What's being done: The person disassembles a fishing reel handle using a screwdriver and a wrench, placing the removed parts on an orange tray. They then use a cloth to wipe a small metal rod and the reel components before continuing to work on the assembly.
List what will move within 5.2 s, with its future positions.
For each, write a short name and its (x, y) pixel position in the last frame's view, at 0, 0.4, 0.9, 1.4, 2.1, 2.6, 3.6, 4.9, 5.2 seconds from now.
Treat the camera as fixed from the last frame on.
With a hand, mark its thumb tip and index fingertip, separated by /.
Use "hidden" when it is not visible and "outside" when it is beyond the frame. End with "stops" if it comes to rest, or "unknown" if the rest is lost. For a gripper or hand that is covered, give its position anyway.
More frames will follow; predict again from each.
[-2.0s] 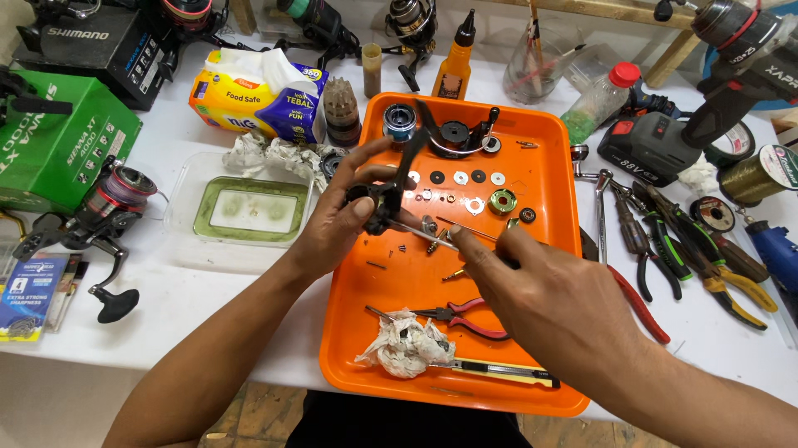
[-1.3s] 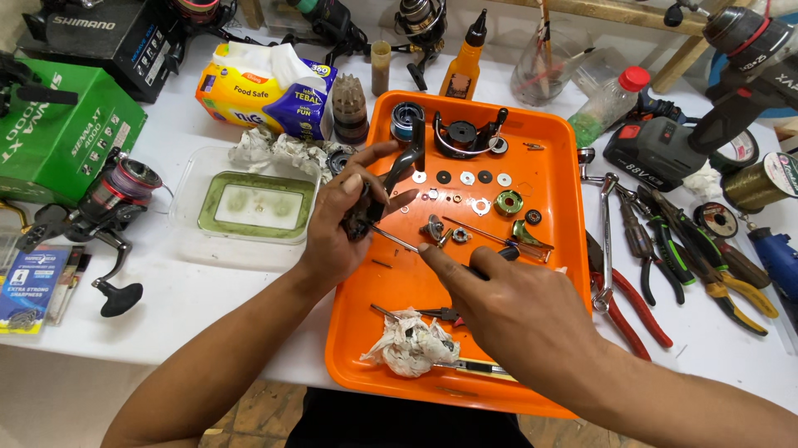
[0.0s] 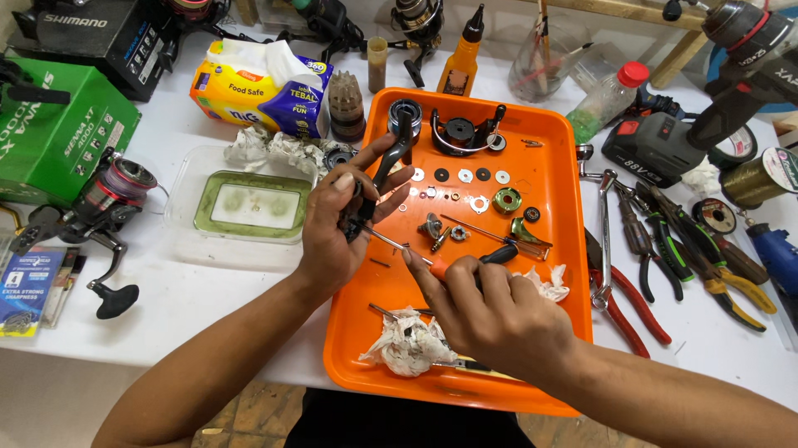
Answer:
black fishing reel body: (365, 199) (350, 193) (350, 193) (353, 191) (347, 190) (328, 180) (351, 189) stops
screwdriver with orange and black handle: (439, 268) (427, 264) (419, 256) (434, 251) (430, 246) (521, 207) (482, 288) (477, 272) (477, 272)
left hand: (349, 180)/(370, 199) (333, 168)/(362, 189) (332, 161)/(359, 190) (336, 162)/(364, 186) (332, 160)/(360, 182) (301, 144)/(341, 165) (336, 156)/(365, 170) stops
right hand: (443, 272)/(403, 248) (444, 292)/(420, 241) (407, 264)/(426, 261) (438, 261)/(425, 242) (440, 260)/(415, 229) (518, 220)/(517, 198) (496, 295)/(478, 278) (588, 422)/(564, 413) (521, 285)/(509, 282)

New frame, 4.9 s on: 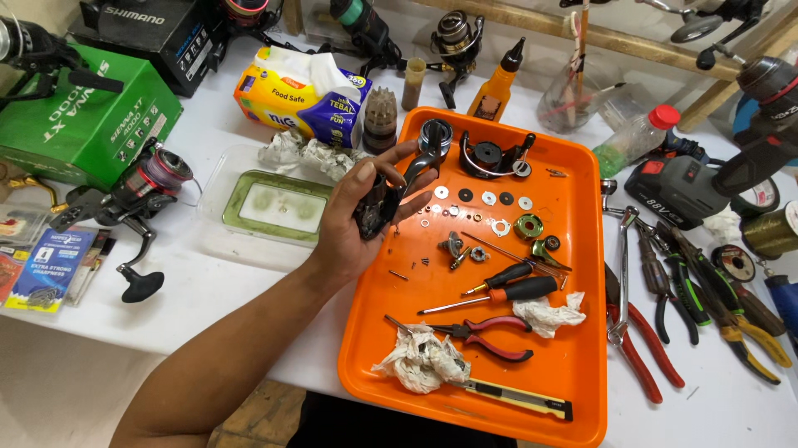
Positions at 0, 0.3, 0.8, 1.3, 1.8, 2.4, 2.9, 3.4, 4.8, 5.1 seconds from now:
black fishing reel body: (380, 203) (382, 203) (382, 205) (403, 208) (414, 302) (424, 353) (435, 354) (435, 356) (443, 237) (436, 242)
small black screwdriver with gold collar: (504, 276) (504, 276) (491, 286) (492, 342) (478, 351) (484, 369) (479, 370) (472, 365) (505, 289) (488, 288)
left hand: (366, 168)/(395, 182) (373, 170)/(397, 183) (370, 169)/(396, 184) (399, 192)/(420, 202) (438, 319)/(446, 299) (455, 371)/(453, 322) (461, 371)/(460, 319) (461, 375)/(460, 316) (427, 193)/(466, 186) (420, 196)/(459, 190)
right hand: outside/(587, 445) (547, 311)/(533, 307) (501, 290)/(497, 277) (496, 353)/(489, 340) (481, 362)/(475, 345) (479, 376)/(477, 356) (476, 375)/(479, 360) (469, 372)/(478, 356) (486, 289)/(495, 272) (469, 287)/(478, 274)

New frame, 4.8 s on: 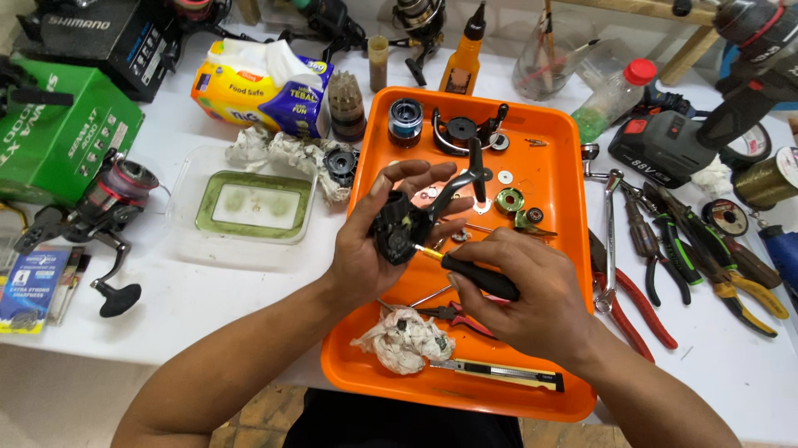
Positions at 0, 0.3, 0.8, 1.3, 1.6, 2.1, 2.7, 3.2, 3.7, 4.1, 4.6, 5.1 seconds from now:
small black screwdriver with gold collar: (471, 273) (456, 273) (454, 273) (447, 270) (448, 269) (442, 268) (437, 262) (447, 271) (436, 263) (436, 266) (442, 270) (449, 279)
left hand: (382, 180)/(424, 170) (376, 185)/(417, 174) (382, 194)/(423, 182) (390, 201)/(417, 188) (394, 203)/(421, 193) (393, 202)/(420, 196) (392, 198)/(419, 196) (390, 199)/(417, 197) (395, 205)/(418, 201) (394, 207)/(418, 207) stops
right hand: (451, 274)/(458, 256) (436, 274)/(443, 260) (434, 275)/(439, 255) (436, 270)/(423, 246) (437, 269)/(426, 244) (435, 275)/(420, 256) (445, 256)/(427, 237) (435, 275)/(422, 260) (447, 253)/(440, 283) (435, 272)/(426, 257) (443, 280)/(428, 251) (439, 282)/(425, 259)

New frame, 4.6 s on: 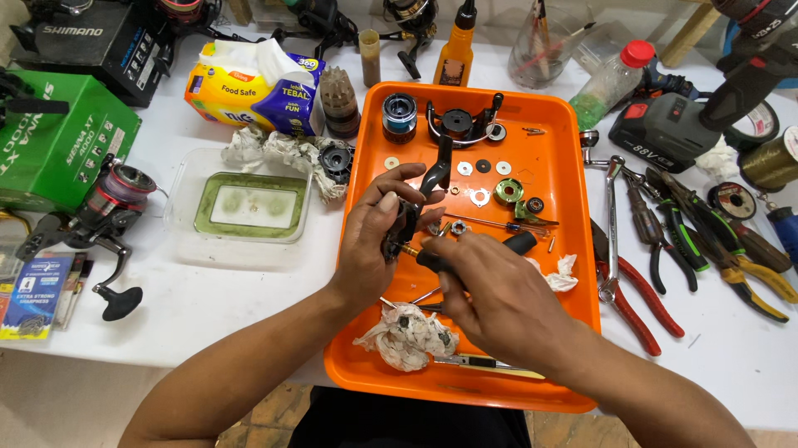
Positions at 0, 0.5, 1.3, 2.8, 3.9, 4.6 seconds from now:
right hand: (438, 273)/(421, 245) (435, 276)/(420, 253) (442, 261)/(418, 245) (456, 269)/(418, 249) (441, 274)/(423, 266) (442, 270)/(428, 260)

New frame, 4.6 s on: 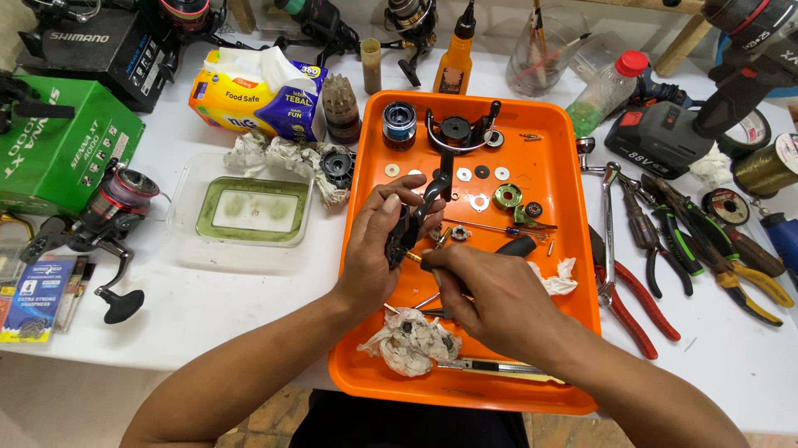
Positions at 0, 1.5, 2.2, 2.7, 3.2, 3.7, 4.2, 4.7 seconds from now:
black fishing reel body: (407, 230) (406, 233) (407, 234) (407, 234) (409, 233) (407, 233) (358, 200) (339, 191)
small black screwdriver with gold collar: (443, 273) (438, 272) (445, 277) (448, 275) (445, 281) (446, 279) (452, 280) (391, 278)
left hand: (390, 201)/(413, 203) (390, 202)/(414, 204) (393, 203)/(418, 206) (393, 204)/(417, 206) (396, 204)/(418, 208) (393, 203)/(418, 207) (328, 161)/(362, 165) (311, 155)/(343, 156)
right hand: (442, 273)/(428, 263) (447, 274)/(428, 243) (434, 283)/(413, 240) (441, 285)/(420, 246) (437, 281)/(404, 249) (440, 279)/(405, 250) (448, 284)/(409, 261) (390, 282)/(369, 274)

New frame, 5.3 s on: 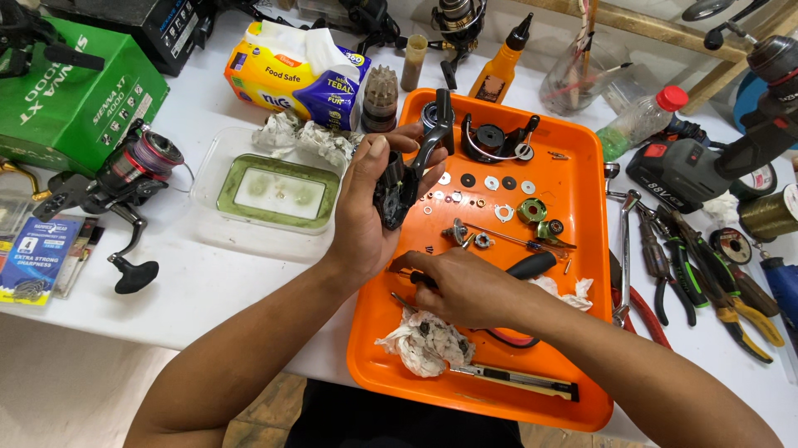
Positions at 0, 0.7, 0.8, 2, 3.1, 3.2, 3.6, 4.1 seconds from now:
black fishing reel body: (398, 187) (405, 197) (409, 200) (442, 208) (452, 217) (466, 228) (486, 251) (486, 256)
small black screwdriver with gold collar: (423, 280) (451, 287) (479, 279) (569, 235) (543, 290) (543, 290) hidden hidden
left hand: (378, 146)/(405, 149) (382, 147)/(419, 155) (389, 151)/(427, 160) (417, 166)/(459, 179) (424, 177)/(467, 172) (441, 192)/(477, 183) (472, 219)/(497, 205) (474, 221)/(499, 210)
right hand: (419, 284)/(396, 271) (450, 292)/(421, 276) (473, 286)/(440, 273) (544, 228)/(544, 214) (524, 266)/(525, 252) (518, 267)/(517, 247) (502, 276)/(497, 264) (499, 278)/(489, 264)

